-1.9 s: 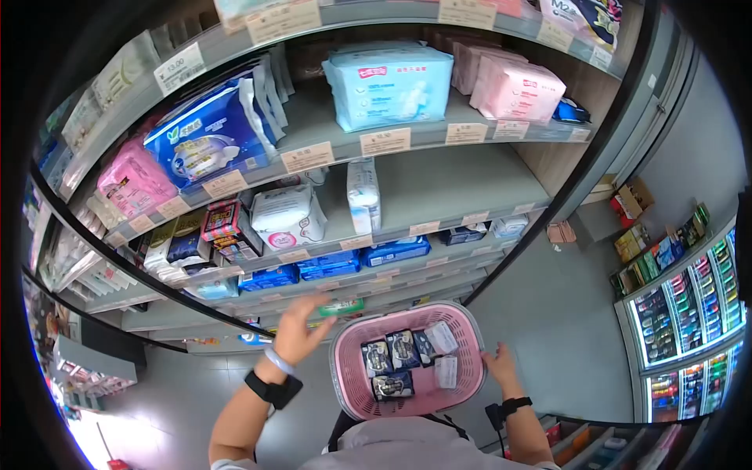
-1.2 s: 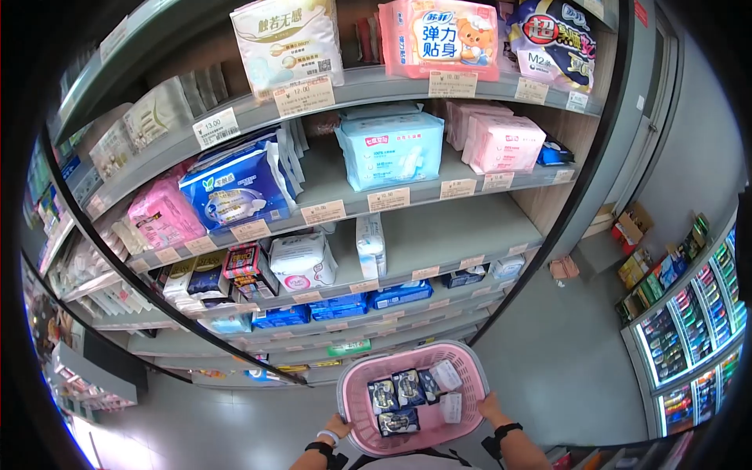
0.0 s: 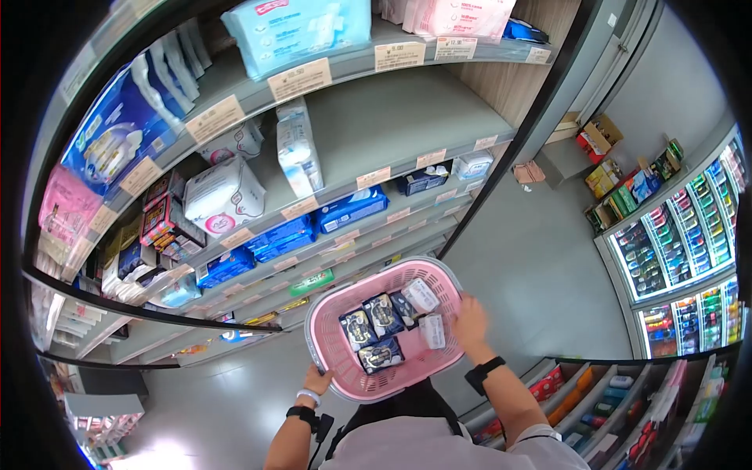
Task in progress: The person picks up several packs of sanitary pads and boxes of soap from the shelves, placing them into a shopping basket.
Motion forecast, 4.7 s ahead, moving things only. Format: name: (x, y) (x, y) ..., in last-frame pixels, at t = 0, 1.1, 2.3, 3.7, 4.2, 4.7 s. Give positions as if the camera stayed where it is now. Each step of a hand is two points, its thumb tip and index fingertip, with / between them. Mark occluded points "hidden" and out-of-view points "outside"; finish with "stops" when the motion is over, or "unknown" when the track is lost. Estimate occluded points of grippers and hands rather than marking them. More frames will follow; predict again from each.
white sanitary pad pack: (419, 296) (385, 349) (361, 399) (426, 331) (411, 324) (403, 283)
white sanitary pad pack: (432, 331) (432, 331) (409, 332) (378, 133) (364, 141) (364, 123)
left hand: (331, 369)/(320, 364) (390, 361)/(374, 343) (371, 409)/(344, 399) (445, 338)/(411, 340) (425, 337)/(391, 332) (417, 309)/(374, 285)
right hand: (457, 313)/(468, 296) (393, 350)/(383, 340) (409, 336)/(415, 324) (352, 112)/(360, 92) (335, 122)/(358, 107) (419, 184)/(395, 145)

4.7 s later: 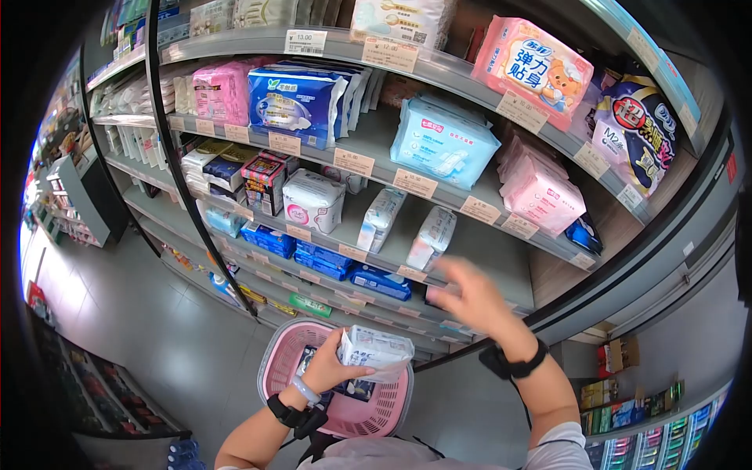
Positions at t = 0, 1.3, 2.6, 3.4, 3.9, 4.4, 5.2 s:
white sanitary pad pack: (376, 352) hidden hidden (435, 200) stops
white sanitary pad pack: (431, 237) (445, 226) (440, 227) (431, 236) stops
dark blue sanitary pad pack: (366, 374) (366, 374) (366, 374) (366, 374) (366, 374) (366, 371) (376, 357)
dark blue sanitary pad pack: (341, 366) (341, 366) (341, 366) (341, 366) (336, 367) (353, 380) (355, 376)
left hand: (372, 370)/(358, 335) (440, 257)/(449, 235) (447, 258)/(453, 235) (294, 412)/(292, 403) (276, 415)/(274, 407) (294, 403)/(294, 396) (345, 376)/(345, 362)

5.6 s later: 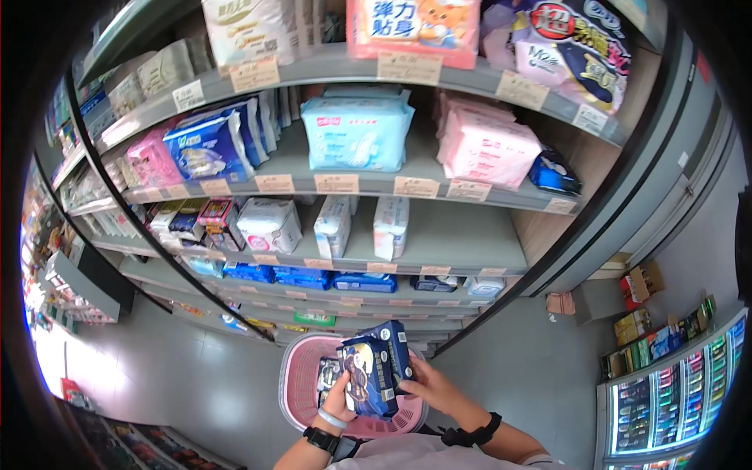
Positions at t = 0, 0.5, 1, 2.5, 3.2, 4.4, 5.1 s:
dark blue sanitary pad pack: (395, 350) (453, 289) (450, 228) (421, 192) stops
dark blue sanitary pad pack: (368, 376) (366, 375) (362, 387) (334, 406) (288, 448) (367, 390) (366, 396)
dark blue sanitary pad pack: (330, 372) (330, 372) (330, 372) (330, 372) (328, 370) (488, 246) hidden
left hand: (344, 371)/(363, 366) (347, 370)/(361, 366) (345, 384)/(352, 376) (320, 404)/(328, 400) (273, 447)/(283, 446) (347, 385)/(361, 381) (344, 396)/(355, 387)
right hand: (400, 385)/(402, 356) (466, 313)/(471, 292) (450, 228)/(472, 209) (381, 328)/(379, 311) (324, 380)/(333, 379) (491, 258)/(503, 233) (483, 189)/(486, 170)

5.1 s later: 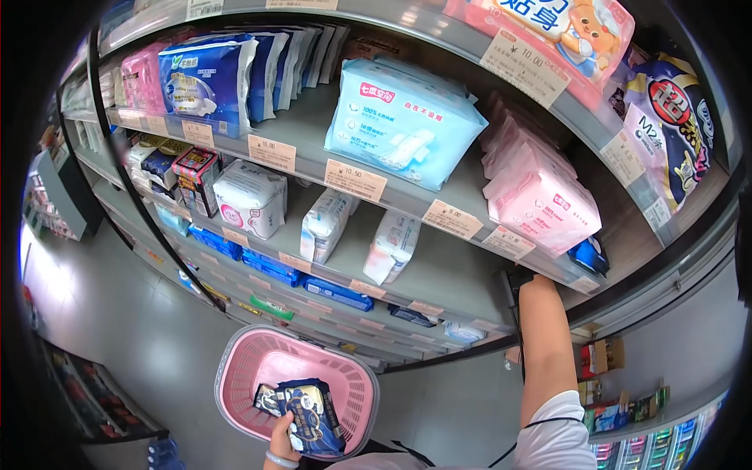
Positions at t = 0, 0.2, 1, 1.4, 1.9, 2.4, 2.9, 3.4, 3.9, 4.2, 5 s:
dark blue sanitary pad pack: (311, 417) (314, 413) (265, 401) (220, 414) (200, 429) (241, 400) (291, 400) (323, 399) (459, 305) (460, 279) (469, 247)
dark blue sanitary pad pack: (269, 399) (269, 399) (269, 399) (269, 399) (272, 401) (316, 388) (485, 272) (484, 268) (503, 272) (503, 272) (489, 248)
left hand: (287, 412)/(300, 404) (293, 410)/(303, 402) (243, 396)/(258, 389) (200, 408)/(214, 403) (182, 421)/(194, 420) (222, 391)/(236, 390) (272, 393)/(286, 391) (302, 393)/(317, 388) (451, 301)/(442, 282) (472, 309)/(455, 246) (466, 269)/(448, 227)
right hand: (498, 232)/(508, 212) (491, 226)/(501, 206) (451, 254)/(466, 232) (299, 409)/(295, 393) (286, 413)/(291, 402) (332, 403)/(351, 389) (490, 264)/(512, 264) (479, 274)/(514, 266) (474, 337)/(494, 298) (465, 273)/(489, 252) (494, 255)/(494, 251)

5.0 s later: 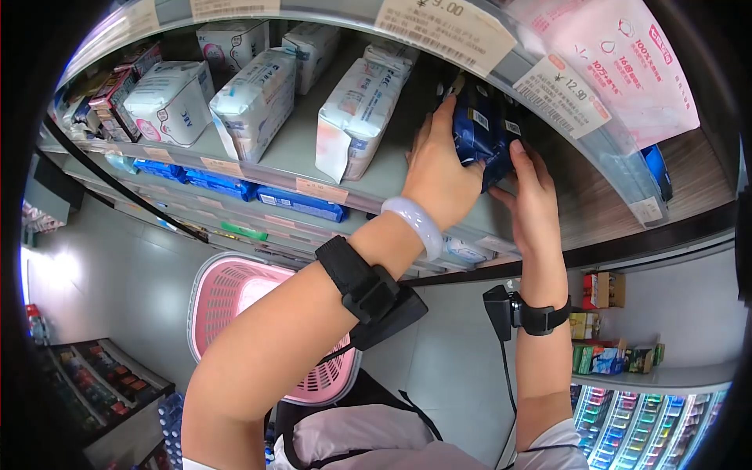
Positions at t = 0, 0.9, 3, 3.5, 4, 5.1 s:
pink shopping basket: (270, 329) (270, 329) hidden hidden (296, 341) (412, 355)
dark blue sanitary pad pack: (478, 129) (462, 149) stops
dark blue sanitary pad pack: (508, 135) (498, 160) stops
left hand: (475, 161)/(446, 97) (402, 308)/(393, 225) unknown
right hand: (519, 143)/(514, 141) (540, 229)/(569, 196) unknown

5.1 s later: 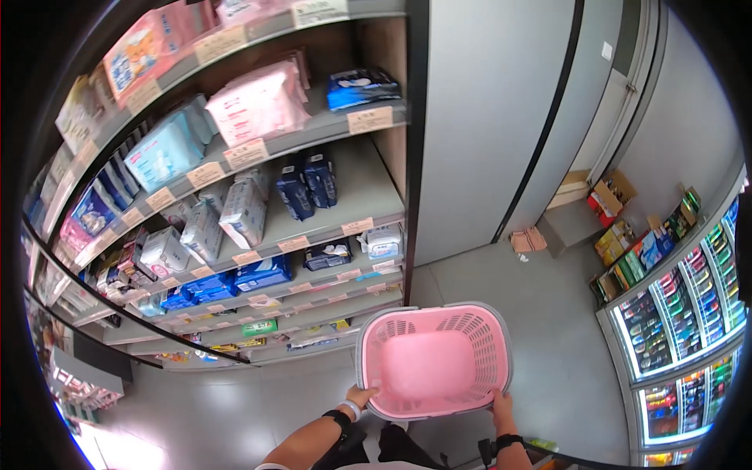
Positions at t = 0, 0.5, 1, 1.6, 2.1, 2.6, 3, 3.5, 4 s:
white and light blue packet: hidden hidden hidden hidden hidden hidden hidden (369, 284) (377, 300)
left hand: (377, 389)/(375, 385) (309, 396)/(313, 395) (238, 388)/(244, 388) (249, 364)/(254, 364) (253, 365)/(258, 366) (260, 363)/(264, 364) (257, 357)/(261, 358) (271, 343)/(275, 343) (314, 330)/(319, 321)
right hand: (494, 388)/(495, 388) (487, 388)/(511, 380) (365, 374)/(383, 364) (346, 298)/(361, 285) (363, 263)/(373, 255) (367, 258)/(389, 251) (376, 265)/(390, 259) (374, 270)/(393, 270) (381, 308)/(389, 306)

